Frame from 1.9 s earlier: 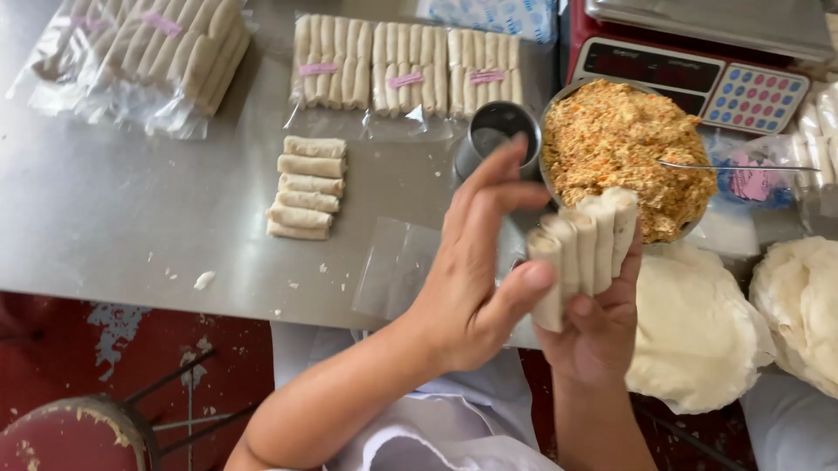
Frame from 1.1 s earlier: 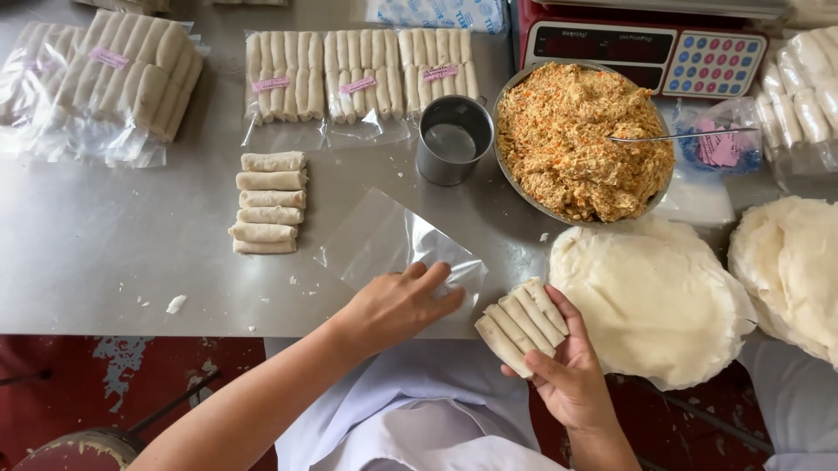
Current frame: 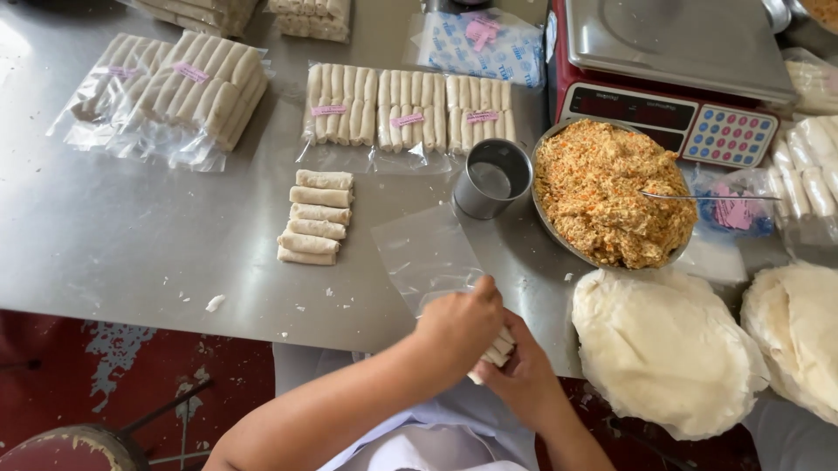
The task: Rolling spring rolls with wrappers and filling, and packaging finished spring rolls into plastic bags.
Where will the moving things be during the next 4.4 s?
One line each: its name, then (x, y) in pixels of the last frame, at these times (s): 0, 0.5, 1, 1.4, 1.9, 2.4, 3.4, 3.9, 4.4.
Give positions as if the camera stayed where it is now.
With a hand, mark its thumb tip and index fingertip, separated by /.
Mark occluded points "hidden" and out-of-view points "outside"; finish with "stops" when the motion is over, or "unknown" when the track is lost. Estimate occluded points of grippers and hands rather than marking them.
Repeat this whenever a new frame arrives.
clear plastic bag: (429, 262) (437, 258) (446, 241) (436, 280) (437, 301) (437, 301) (437, 301) (437, 301) (424, 277)
bunch of spring rolls: (492, 348) (457, 296) (445, 247) (417, 259) (401, 275) stops
single spring roll: (325, 179) (325, 179) (325, 179) (325, 179) (325, 179) (321, 177) (390, 250) (508, 166) (603, 259)
left hand: (476, 329)/(485, 316) (495, 338)/(511, 303) (498, 347)/(521, 322) (433, 324)/(467, 283) (309, 277)/(318, 253) (317, 312)/(339, 298) (369, 255)/(371, 233) (373, 298)/(383, 284) (463, 319)/(461, 326)
right hand: (477, 364)/(488, 313) (494, 313)/(479, 274) (446, 275)/(471, 216) (427, 288)/(442, 232) (551, 320)/(534, 320) (332, 193)/(335, 173) (393, 280)/(394, 231) (510, 171)/(509, 158) (618, 283)/(616, 254)

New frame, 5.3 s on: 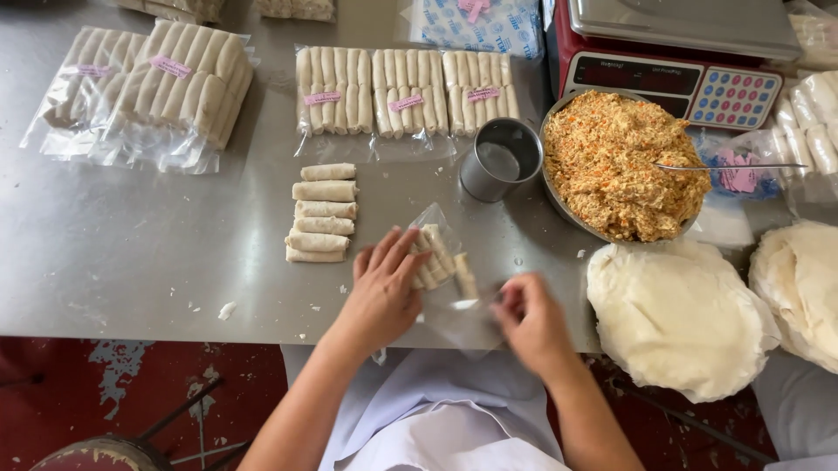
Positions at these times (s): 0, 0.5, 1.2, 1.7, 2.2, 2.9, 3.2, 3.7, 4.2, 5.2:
clear plastic bag: (445, 277) (436, 274) (488, 307) (433, 281) stops
single spring roll: (465, 276) (460, 254) hidden hidden hidden (462, 230) stops
bunch of spring rolls: hidden hidden hidden hidden (267, 228) (300, 259) (283, 283) (276, 301) (278, 302) (285, 299)
left hand: (416, 298)/(428, 258) (455, 273)/(432, 234) (426, 317)/(452, 290) (377, 299)/(386, 292) (253, 235)/(263, 205) (310, 267)/(309, 244) (297, 279)/(275, 245) (267, 276)/(272, 249) (280, 282)/(279, 251) (274, 279)/(284, 256)
right hand: (493, 306)/(507, 291) (478, 352)/(477, 360) (533, 288)/(536, 290) (357, 173)/(352, 156) (313, 204)/(312, 192) (317, 273)/(306, 243) (302, 310)/(289, 270) (347, 194)/(334, 174) (303, 299)/(274, 279) (340, 212)/(338, 203)

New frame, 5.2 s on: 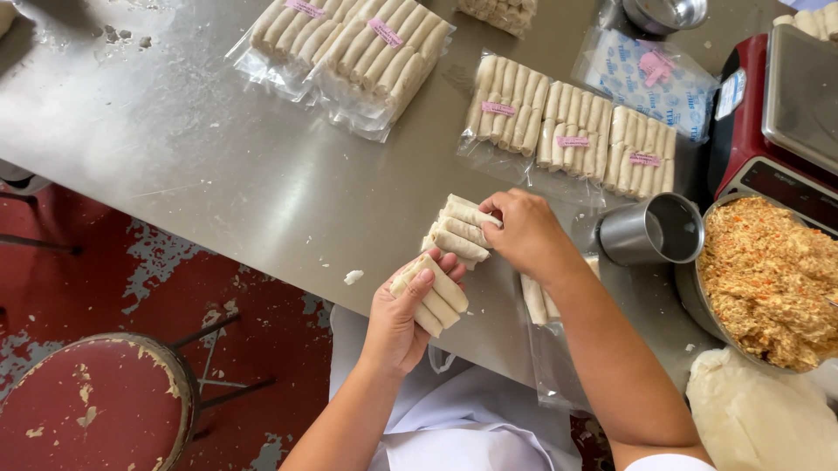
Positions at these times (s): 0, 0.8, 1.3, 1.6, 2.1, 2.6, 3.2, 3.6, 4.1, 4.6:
clear plastic bag: (553, 330) (553, 330) (553, 330) (553, 330) (553, 330) (553, 330) (553, 330) (553, 330) (585, 324) (575, 325)
bunch of spring rolls: (429, 293) (447, 301) (455, 300) (453, 300) (409, 295) (450, 295) outside (674, 440) (665, 442) (640, 433)
left hand: (431, 271)/(436, 250) (485, 303)/(469, 260) (482, 301)/(467, 261) (475, 300)/(459, 260) (414, 282)/(405, 249) (448, 288)/(444, 249) outside (607, 432)/(606, 416) (567, 381)/(578, 394) (566, 398)/(571, 382)
right hand: (487, 224)/(485, 214) (488, 294)/(506, 267) (488, 305)/(502, 273) (490, 302)/(488, 261) (493, 230)/(496, 212) (490, 302)/(482, 270) outside outside/(706, 432) outside/(706, 442) (609, 457)/(674, 429)

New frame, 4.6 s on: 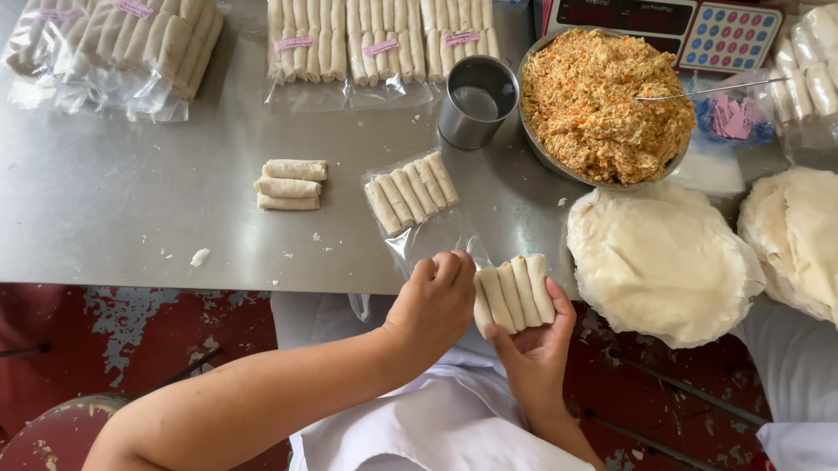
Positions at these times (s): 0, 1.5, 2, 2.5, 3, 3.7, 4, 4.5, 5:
clear plastic bag: (424, 220) (442, 226) (466, 235) (437, 222) (440, 223) (405, 216) stops
bunch of spring rolls: (406, 195) (406, 195) (449, 211) (420, 199) (426, 202) (381, 188) stops
single spring roll: (443, 178) (443, 178) (464, 188) (436, 173) (428, 177) (407, 156) stops
bunch of spring rolls: (513, 296) (495, 261) (482, 266) (455, 248) (460, 245) (423, 237) stops
single spring roll: (295, 169) (295, 169) (295, 169) (295, 169) (295, 169) (295, 169) (295, 168) (233, 153) (467, 99)
left hand: (446, 292)/(450, 277) (527, 296)/(537, 279) (412, 212)/(435, 160) (378, 202)/(392, 146) (398, 217)/(401, 189) (425, 292)/(426, 271) (265, 249)/(279, 238) (232, 191)/(229, 163) (358, 228)/(358, 198)
right hand: (489, 328)/(547, 281) (502, 320)/(509, 265) (487, 291)/(502, 229) (452, 277)/(472, 219) (452, 258)/(470, 210) (410, 181)/(394, 169) (335, 180)/(312, 159) (287, 161)/(248, 142) (486, 121)/(482, 97)

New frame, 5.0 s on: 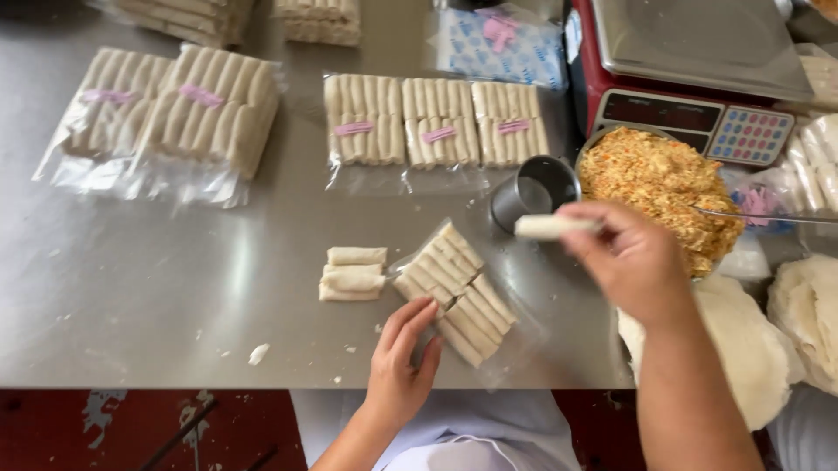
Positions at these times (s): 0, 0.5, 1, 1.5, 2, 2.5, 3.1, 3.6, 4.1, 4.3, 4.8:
clear plastic bag: (465, 301) (465, 301) (467, 293) (465, 300) (465, 288) (470, 311) (483, 315) (520, 314) stops
bunch of spring rolls: (433, 270) (433, 270) (431, 274) (439, 266) (439, 256) (456, 277) (448, 277) (463, 284) stops
single spring roll: (462, 245) (462, 245) (471, 251) (480, 252) (484, 246) (495, 265) (477, 264) stops
bunch of spring rolls: (475, 321) (475, 321) (481, 304) (466, 321) (469, 307) (467, 331) (495, 325) (523, 330) stops
single spring roll: (555, 226) (587, 180) (562, 369) (517, 334) (508, 299) (509, 318) (511, 310) (520, 300) stops
small pink paper label: hidden hidden hidden hidden hidden hidden hidden (747, 207) (777, 189) (770, 191) (774, 197)
left hand: (433, 337)/(435, 309) (464, 355)/(468, 342) (529, 342)/(526, 353) (494, 353)/(433, 284) (500, 312)/(497, 268) (456, 387)/(467, 356) (500, 350)/(496, 302) (506, 345)/(502, 313) stops
right hand: (566, 240)/(562, 217) (587, 188)/(594, 170) (581, 386)/(586, 380) (522, 344)/(520, 332) (526, 350)/(528, 353) (470, 396)/(454, 380) (723, 392)/(715, 391) (739, 221)/(743, 228) (767, 201)/(771, 208) (761, 203)/(767, 203) (774, 208)/(773, 215)

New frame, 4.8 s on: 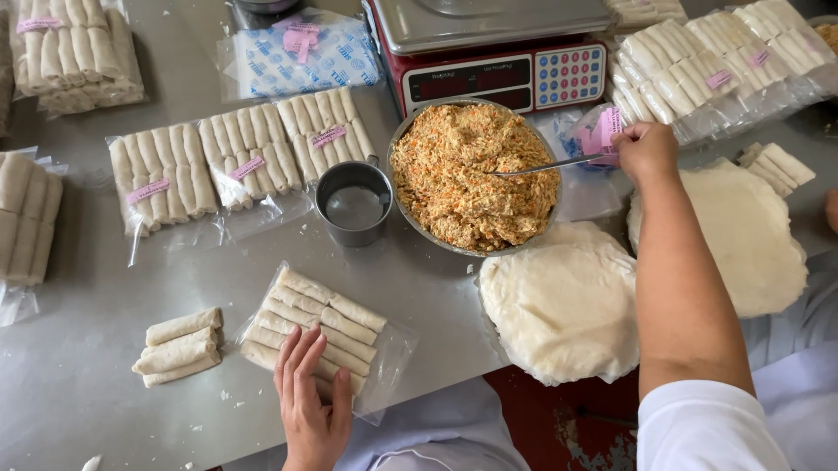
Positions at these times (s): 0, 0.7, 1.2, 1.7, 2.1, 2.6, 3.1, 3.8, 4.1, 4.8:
clear plastic bag: (325, 340) (325, 340) (325, 340) (325, 340) (325, 340) (325, 340) (325, 340) (323, 331) (328, 352) (263, 372)
bunch of spring rolls: (281, 323) (281, 323) (281, 323) (281, 323) (281, 323) (281, 323) (281, 323) (280, 312) (286, 334) (252, 348)
single spring roll: (306, 287) (306, 287) (306, 287) (306, 287) (306, 287) (306, 287) (306, 287) (295, 285) (308, 294) (283, 306)
bunch of spring rolls: (346, 351) (346, 351) (346, 351) (346, 351) (346, 351) (346, 351) (346, 351) (338, 345) (347, 367) (289, 385)
single spring roll: (357, 313) (357, 313) (357, 313) (357, 313) (357, 313) (357, 313) (357, 313) (345, 312) (359, 323) (331, 338)
small pink paper label: (610, 126) (621, 153) (425, 392) (415, 370) (491, 355) (422, 359) (443, 350) hidden hidden (324, 381)
left hand: (338, 370)/(324, 342) (332, 369)/(326, 343) (397, 384)/(410, 381) (406, 382)/(387, 395) (357, 237)/(352, 211) (351, 344)/(353, 306) (360, 368)/(359, 335) (367, 382)/(369, 377) (375, 379)/(379, 384) (350, 436)/(350, 433)
right hand: (614, 136)/(616, 143) (622, 161)/(630, 159) (428, 401)/(429, 365) (417, 384)/(430, 387) (488, 353)/(490, 353) (418, 362)/(425, 358) (435, 346)/(434, 345) (376, 390)/(389, 405) (372, 387)/(364, 383) (372, 395)/(357, 343)

